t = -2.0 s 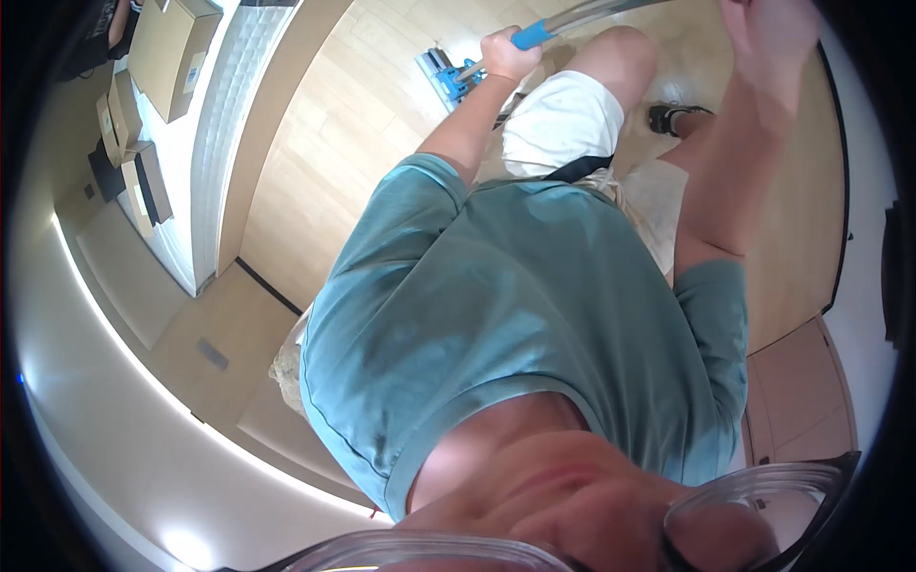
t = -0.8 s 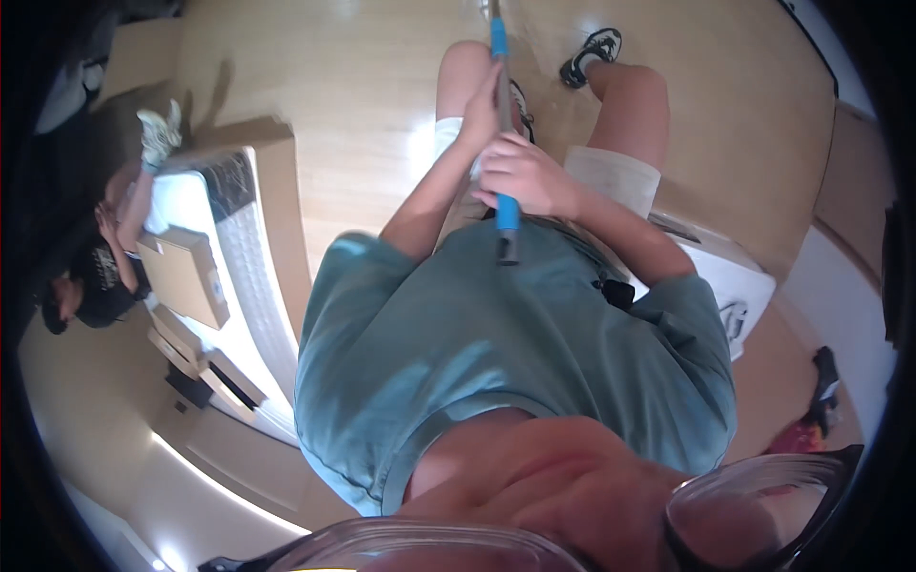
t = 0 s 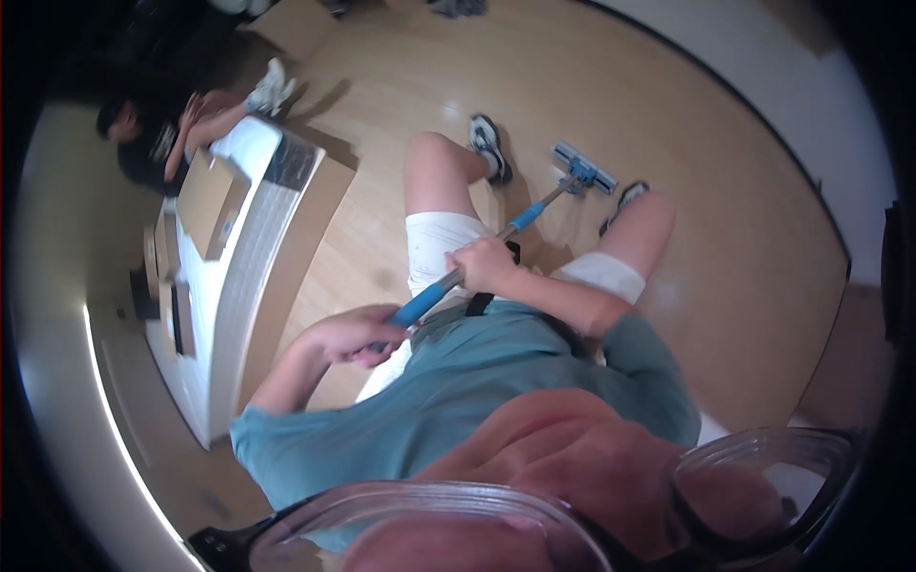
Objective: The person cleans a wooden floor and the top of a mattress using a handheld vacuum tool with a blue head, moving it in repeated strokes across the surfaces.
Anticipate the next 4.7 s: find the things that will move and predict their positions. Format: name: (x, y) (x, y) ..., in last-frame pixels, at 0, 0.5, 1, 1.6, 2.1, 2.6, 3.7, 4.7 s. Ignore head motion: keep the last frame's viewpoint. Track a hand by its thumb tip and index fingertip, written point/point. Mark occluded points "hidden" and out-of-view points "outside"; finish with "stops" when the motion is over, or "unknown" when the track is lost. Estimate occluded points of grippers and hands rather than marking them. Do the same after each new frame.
blue sponge mop with metal handle: (525, 217) (624, 178) (598, 184) (588, 214) (665, 232) (511, 238) (544, 214) (623, 159)
left hand: (410, 335)/(417, 329) (517, 251)/(521, 250) (462, 213)/(459, 215) (441, 210)/(428, 206) (577, 243)/(569, 248) (341, 309)/(355, 307) (473, 291)/(463, 294) (627, 206)/(612, 220)
right hand: (456, 266)/(461, 267) (554, 213)/(553, 212) (518, 205)/(525, 198) (499, 213)/(501, 210) (606, 240)/(618, 239) (403, 286)/(408, 278) (558, 193)/(550, 200) (605, 250)/(604, 261)

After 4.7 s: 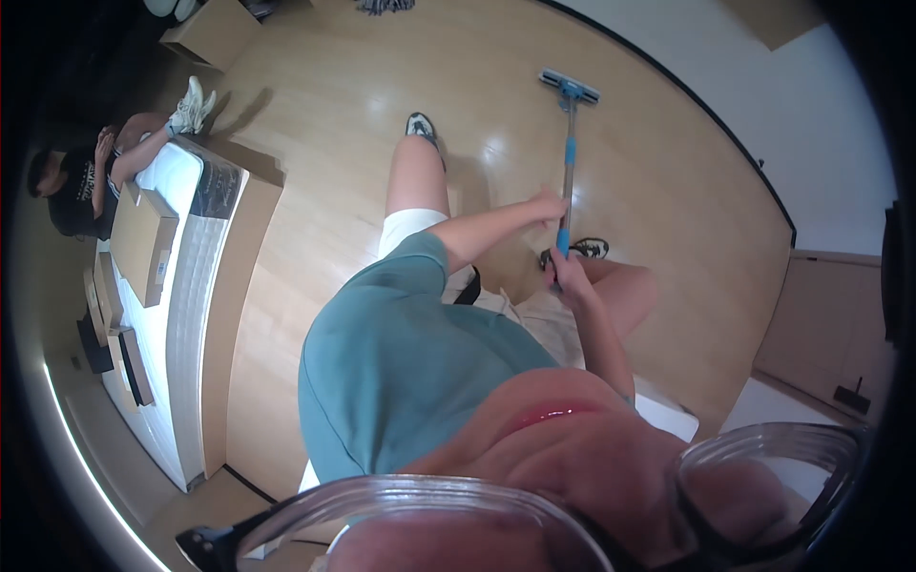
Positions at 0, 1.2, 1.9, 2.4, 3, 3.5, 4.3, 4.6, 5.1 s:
blue sponge mop with metal handle: (570, 154) (485, 151) (525, 205) (518, 178) (542, 209) (549, 216) (533, 163) (554, 199) (567, 117)
left hand: (572, 200)/(557, 214) (513, 183)/(506, 191) (560, 235)/(541, 240) (549, 195)/(538, 197) (561, 223)/(566, 228) (565, 230)/(564, 243) (549, 236)/(540, 235) (539, 271)/(533, 282) (509, 189)/(511, 216)
right hand: (553, 248)/(552, 259) (454, 257)/(458, 267) (548, 333)/(551, 345) (533, 294)/(543, 303) (602, 366)/(595, 362) (593, 369)/(592, 369) (537, 271)/(528, 282) (526, 298)/(515, 315) (520, 161)/(524, 167)

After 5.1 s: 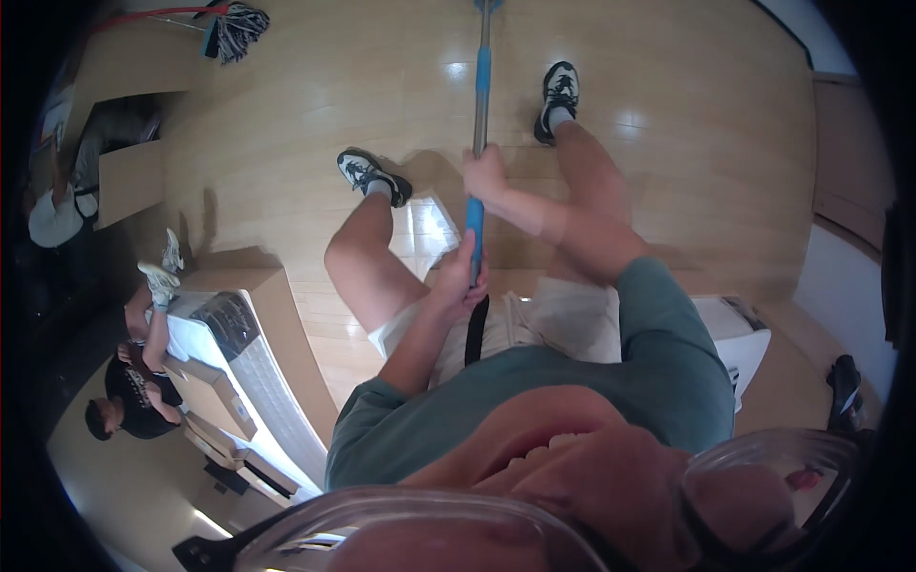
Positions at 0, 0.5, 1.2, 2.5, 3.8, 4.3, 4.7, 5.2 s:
blue sponge mop with metal handle: (484, 71) (509, 18) (407, 267) (383, 234) (597, 34) (561, 131) (520, 257) (552, 264)
left hand: (467, 232)/(486, 256) (508, 38)/(528, 63) (409, 426)/(428, 431) (369, 400)/(368, 404) (621, 52)/(616, 54) (540, 296)/(532, 302) (465, 438)/(456, 428) outside
right hand: (466, 149)/(475, 150) (494, 17)/(499, 27) (409, 337)/(419, 327) (366, 260)/(376, 263) (570, 27)/(577, 32) (527, 162)/(535, 161) (490, 301)/(489, 302) (528, 296)/(527, 303)

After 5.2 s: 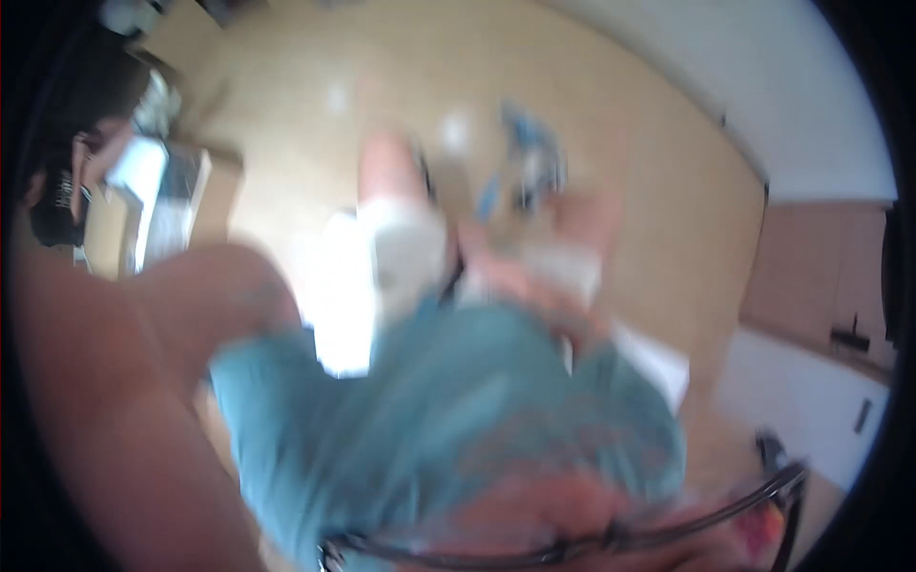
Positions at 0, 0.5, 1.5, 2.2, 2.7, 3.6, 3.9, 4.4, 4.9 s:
blue sponge mop with metal handle: (488, 197) (484, 186) (481, 185) (505, 159) (576, 75) (517, 106) (436, 146) (620, 123) (482, 115)
right hand: (456, 225)/(453, 232) (455, 223)/(453, 230) (448, 216)/(442, 230) (468, 183)/(468, 192) (547, 102)/(546, 109) (443, 124)/(441, 128) (361, 137)/(361, 138) (602, 113)/(601, 118) (400, 118)/(397, 120)

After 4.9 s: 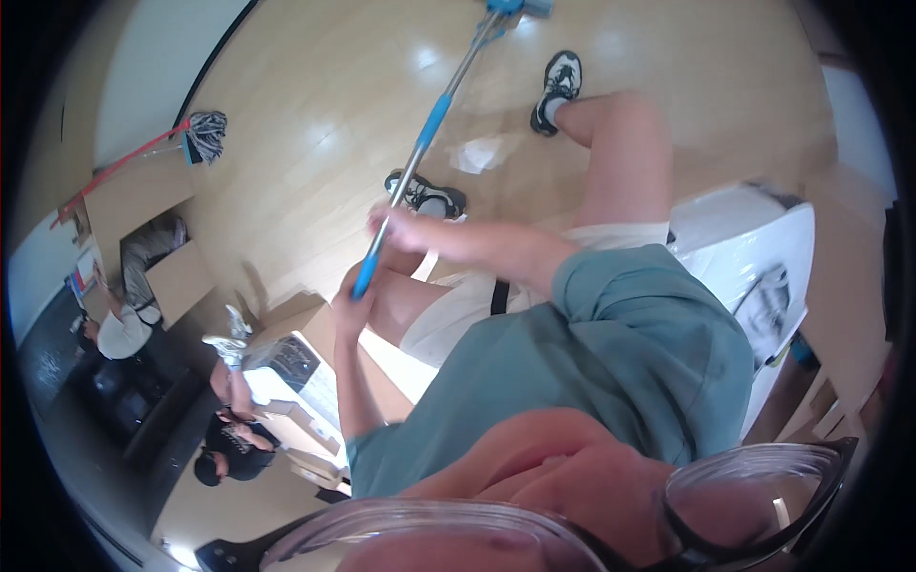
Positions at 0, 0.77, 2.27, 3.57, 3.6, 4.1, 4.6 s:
blue sponge mop with metal handle: (432, 123) (677, 30) (609, 108) (623, 87) (613, 92) (490, 223) (633, 95)
left hand: (367, 284)/(359, 284) (687, 73)/(681, 77) (532, 253)/(529, 240) (576, 199)/(568, 197) (557, 206)/(550, 203) (402, 360)/(413, 358) (600, 239)/(611, 243)
right hand: (375, 206)/(375, 210) outside (567, 105)/(569, 98) (591, 95)/(592, 86) (581, 103)/(581, 93) (458, 224)/(457, 240) (610, 72)/(614, 85)

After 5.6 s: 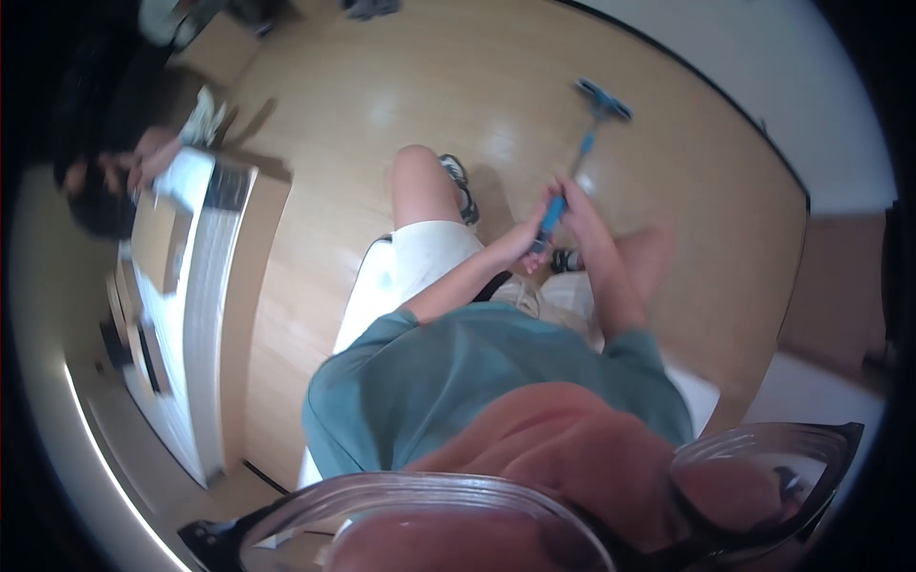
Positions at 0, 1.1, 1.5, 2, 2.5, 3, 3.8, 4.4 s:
blue sponge mop with metal handle: (584, 147) (461, 125) (419, 106) (583, 219) (324, 118) (516, 174) (357, 154) (537, 170)
left hand: (544, 208)/(551, 240) (497, 149)/(507, 159) (467, 118)/(457, 128) (661, 222)/(654, 228) (350, 123)/(346, 132) (592, 195)/(578, 201) (345, 147)/(344, 153) (609, 171)/(600, 183)
right hand: (560, 173)/(553, 184) (517, 203)/(528, 210) (506, 160)/(503, 166) (744, 255)/(744, 275) (377, 152)/(377, 159) (655, 210)/(657, 216) (384, 135)/(403, 147) (715, 172)/(719, 196)

